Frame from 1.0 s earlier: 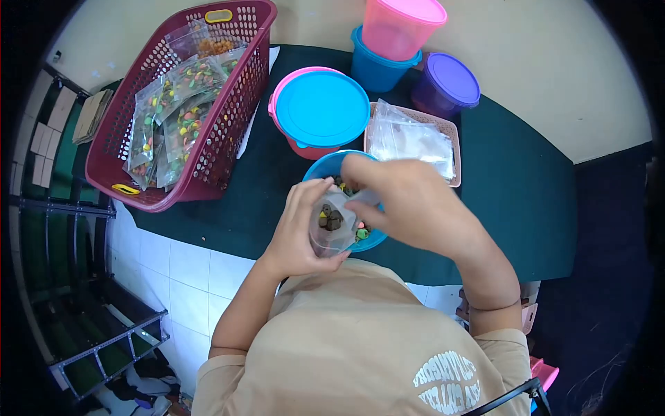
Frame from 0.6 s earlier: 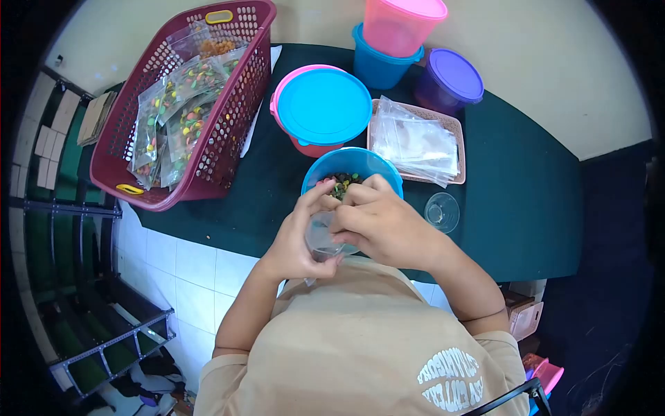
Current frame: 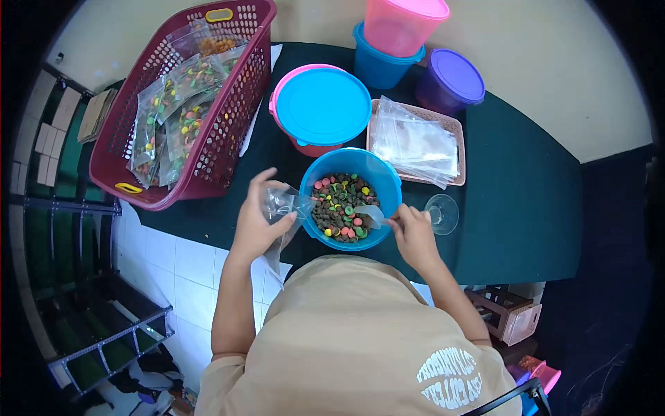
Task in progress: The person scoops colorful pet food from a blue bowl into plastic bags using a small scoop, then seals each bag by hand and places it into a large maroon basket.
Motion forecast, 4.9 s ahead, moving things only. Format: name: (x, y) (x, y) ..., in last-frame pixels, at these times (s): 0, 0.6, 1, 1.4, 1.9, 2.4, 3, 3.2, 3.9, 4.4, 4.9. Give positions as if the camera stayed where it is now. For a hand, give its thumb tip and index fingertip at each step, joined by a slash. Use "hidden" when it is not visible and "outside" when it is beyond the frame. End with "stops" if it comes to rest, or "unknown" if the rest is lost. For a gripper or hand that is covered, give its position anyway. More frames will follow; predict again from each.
clear plastic zip bag: (281, 220) (299, 228) (299, 227) (284, 227) (311, 217) (331, 227) (347, 232) (316, 251) (288, 225) (262, 218) (246, 220)
small translucent scoop: (372, 216) (365, 227) (359, 231) (362, 216) (377, 208) (371, 217) (364, 206) (346, 197) (492, 159) (445, 219) (446, 220)
left hand: (293, 216)/(274, 171) (303, 207)/(303, 186) (301, 205)/(302, 182) (279, 201)/(284, 187) (320, 247)/(303, 177) (340, 254)/(340, 194) (345, 258)/(343, 136) (292, 228)/(353, 119) (246, 205)/(279, 114) (241, 205)/(239, 149) (247, 231)/(236, 170)
right hand: (391, 224)/(395, 221) (391, 235)/(395, 234) (385, 239)/(388, 237) (403, 221)/(404, 223) (435, 209)/(435, 212) (426, 210)/(429, 206) (414, 204)/(423, 184) (398, 142)/(414, 116) (546, 173)/(552, 179) (464, 233)/(469, 232) (349, 145)/(346, 132)

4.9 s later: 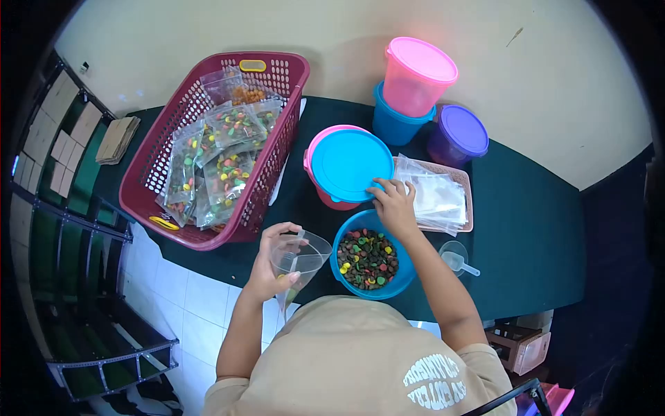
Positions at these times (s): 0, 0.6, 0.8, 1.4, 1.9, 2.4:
clear plastic zip bag: (297, 266) (306, 260) (311, 263) (346, 278) (407, 265) (423, 287)
round blue lid: (351, 164) (384, 248) (378, 252) (383, 252) (408, 254) (408, 254)
left hand: (299, 275)/(287, 223) (308, 267)/(297, 213) (315, 270)/(301, 215) (326, 287)/(316, 198) (400, 280)/(394, 212) (403, 280)/(402, 272)
right hand: (376, 201)/(374, 191) (380, 297)/(383, 292) (369, 301)/(372, 295) (370, 300)/(374, 295) (404, 295)/(405, 265) (447, 283)/(443, 271)

